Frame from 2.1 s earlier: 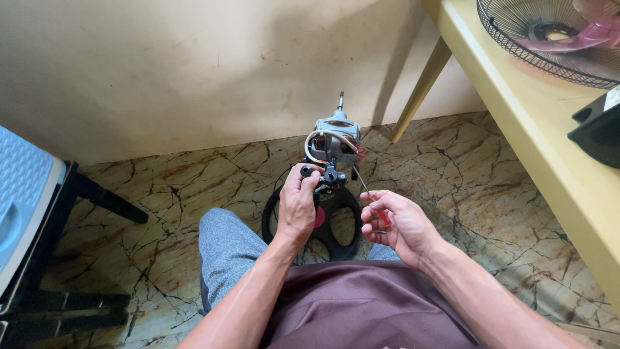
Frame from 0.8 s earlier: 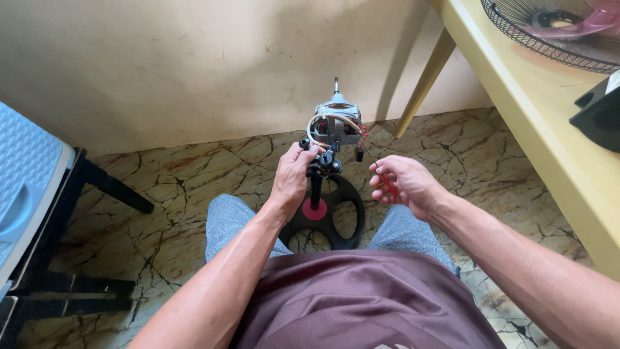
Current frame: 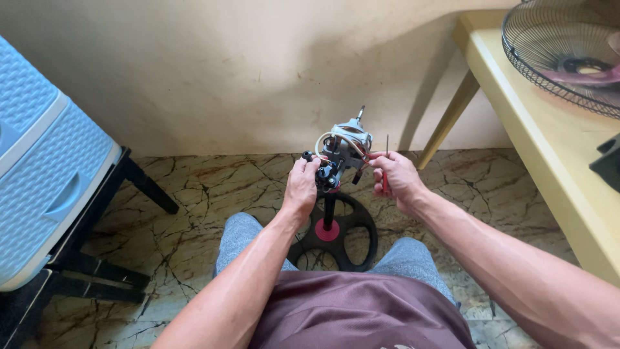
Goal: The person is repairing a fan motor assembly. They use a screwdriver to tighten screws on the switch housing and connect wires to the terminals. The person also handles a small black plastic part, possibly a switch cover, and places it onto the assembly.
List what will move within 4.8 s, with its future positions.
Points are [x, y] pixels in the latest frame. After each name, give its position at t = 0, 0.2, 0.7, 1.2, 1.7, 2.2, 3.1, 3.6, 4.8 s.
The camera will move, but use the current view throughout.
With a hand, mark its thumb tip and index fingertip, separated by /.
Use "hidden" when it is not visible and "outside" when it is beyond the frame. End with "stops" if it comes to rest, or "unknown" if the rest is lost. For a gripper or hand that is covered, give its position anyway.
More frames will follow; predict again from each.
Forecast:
red-handled screwdriver: [386, 177] [379, 177] [379, 182] [378, 193] [373, 194] [376, 197] [379, 207] [385, 204] [428, 217]
left hand: [316, 157]/[325, 158] [317, 155]/[328, 157] [314, 155]/[324, 155] [313, 153]/[322, 151] [312, 154]/[316, 154] [307, 188]/[316, 186] [356, 179]/[357, 178] [318, 189]/[318, 186] [389, 178]/[392, 156]
right hand: [373, 161]/[371, 159] [366, 159]/[369, 158] [360, 161]/[367, 160] [360, 183]/[364, 175] [354, 179]/[358, 176] [371, 172]/[366, 183] [364, 188]/[367, 188] [370, 183]/[372, 182] [423, 195]/[413, 197]

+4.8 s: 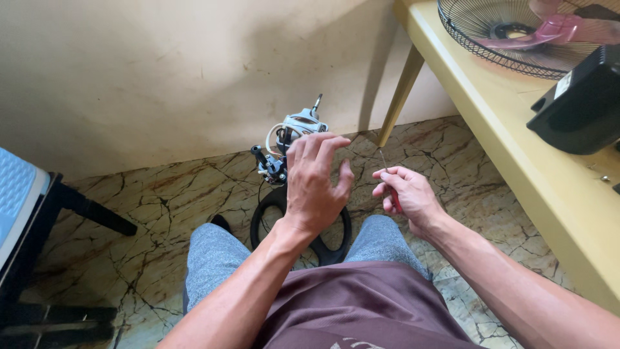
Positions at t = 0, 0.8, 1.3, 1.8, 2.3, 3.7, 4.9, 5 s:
red-handled screwdriver: [393, 194] [398, 193] [406, 191] [457, 174] [509, 152] [539, 159] [550, 170] [545, 174]
left hand: [345, 164]/[344, 141] [303, 157]/[298, 139] [316, 159]/[313, 146] [384, 169]/[382, 155] [433, 167]/[428, 152] [433, 161]/[423, 130] [422, 181]/[413, 158] [423, 182]/[414, 160]
right hand: [386, 173]/[376, 176] [388, 172]/[381, 178] [401, 172]/[392, 176] [450, 162]/[451, 156] [506, 156]/[509, 156] [538, 164]/[555, 164] [548, 174]/[555, 167] [543, 175]/[550, 169]

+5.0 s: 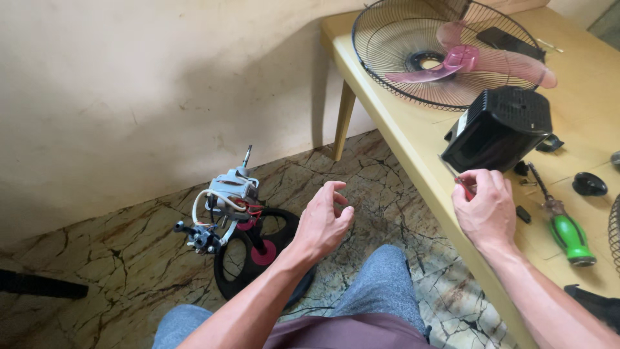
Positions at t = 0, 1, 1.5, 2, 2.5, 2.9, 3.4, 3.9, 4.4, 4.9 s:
small metal screw: [514, 189] [514, 189] [514, 189] hidden hidden hidden hidden [344, 212] [307, 224] [287, 229]
left hand: [351, 209]/[342, 186] [405, 207]/[400, 183] [439, 203]/[434, 180] [425, 198]/[417, 173] [397, 197]/[388, 172] [395, 204]/[386, 180] [371, 203]/[366, 188] [337, 212]/[338, 205] [303, 231]/[301, 228] [282, 232]/[282, 231]
right hand: [458, 187]/[463, 180] [484, 176]/[494, 171] [514, 195]/[524, 181] [511, 189]/[514, 182] [506, 185]/[506, 180] [501, 188]/[504, 175] [494, 178]/[491, 173] [355, 212]/[352, 207] [317, 220]/[314, 222] [297, 225]/[295, 228]

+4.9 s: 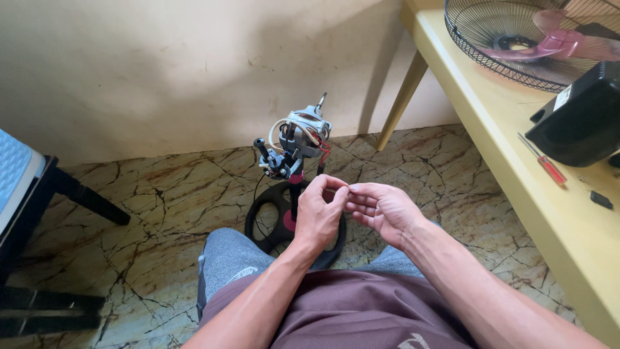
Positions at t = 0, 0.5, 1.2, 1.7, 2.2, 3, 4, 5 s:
small black plastic cover: [602, 200] [602, 200] [602, 200] [602, 200] [602, 200] hidden [501, 193] [344, 188]
small metal screw: [348, 187] [329, 185] [322, 187] [343, 181] hidden hidden hidden hidden
left hand: [346, 187]/[344, 188] [325, 181]/[328, 183] [318, 182]/[321, 188] [339, 178]/[342, 181] [397, 174]/[392, 175] [423, 174]/[424, 175] [378, 181]/[376, 182] [333, 183]/[332, 178]
right hand: [358, 186]/[354, 190] [335, 187]/[335, 182] [324, 189]/[322, 187] [349, 183]/[348, 178] [453, 177]/[454, 174] [579, 207]/[596, 201] [509, 190]/[505, 193] [350, 185]/[346, 179]

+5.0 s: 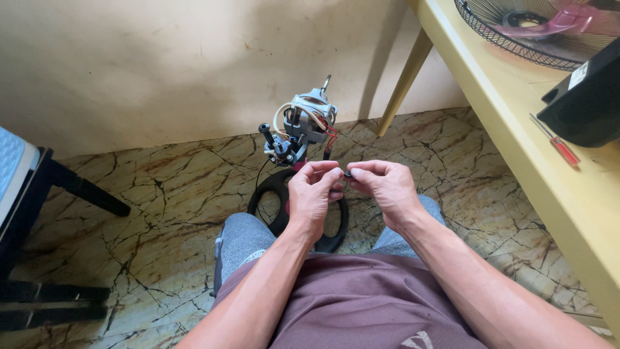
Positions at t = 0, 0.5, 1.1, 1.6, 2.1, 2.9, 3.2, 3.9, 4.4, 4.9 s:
small black plastic cover: [350, 175] [331, 164] [326, 155] [322, 159] [320, 168] [320, 170] [319, 170] [317, 170] [314, 158] [311, 158]
left hand: [338, 171]/[336, 165] [328, 170]/[326, 165] [313, 170]/[310, 165] [317, 170]/[314, 166] [315, 171]/[314, 167] [314, 171]/[312, 167] [313, 171]/[310, 167] [311, 169]/[308, 165] [308, 163]/[305, 160] [302, 163]/[301, 158]
right hand: [355, 172]/[350, 166] [338, 164]/[338, 154] [333, 158]/[329, 150] [332, 157]/[331, 153] [327, 168]/[326, 164] [326, 171]/[325, 166] [325, 169]/[324, 163] [329, 168]/[322, 163] [324, 153]/[325, 146] [330, 152]/[323, 150]

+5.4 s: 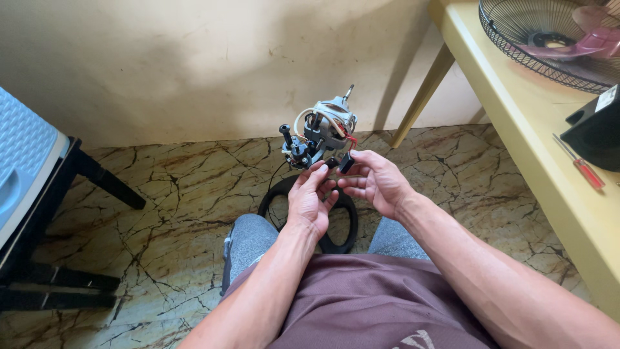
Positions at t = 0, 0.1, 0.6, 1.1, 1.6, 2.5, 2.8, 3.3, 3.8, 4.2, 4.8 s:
black capacitor with red wires: [346, 163] [349, 162] [340, 154] [339, 157] [338, 160] [344, 162] [348, 160] [338, 152] [342, 152] [348, 150] [356, 161]
left hand: [322, 169]/[320, 164] [323, 168]/[320, 164] [325, 157]/[324, 152] [326, 156]/[324, 150] [328, 159]/[328, 157] [320, 165]/[320, 165] stops
right hand: [356, 151]/[347, 162] [358, 149]/[347, 161] [351, 149]/[345, 151] [351, 151]/[347, 154] [347, 155]/[343, 155] [351, 160]/[351, 152] [353, 157]/[350, 146] [343, 150]/[344, 140] [342, 154]/[349, 141] [346, 157]/[354, 144] [363, 159]/[359, 149]

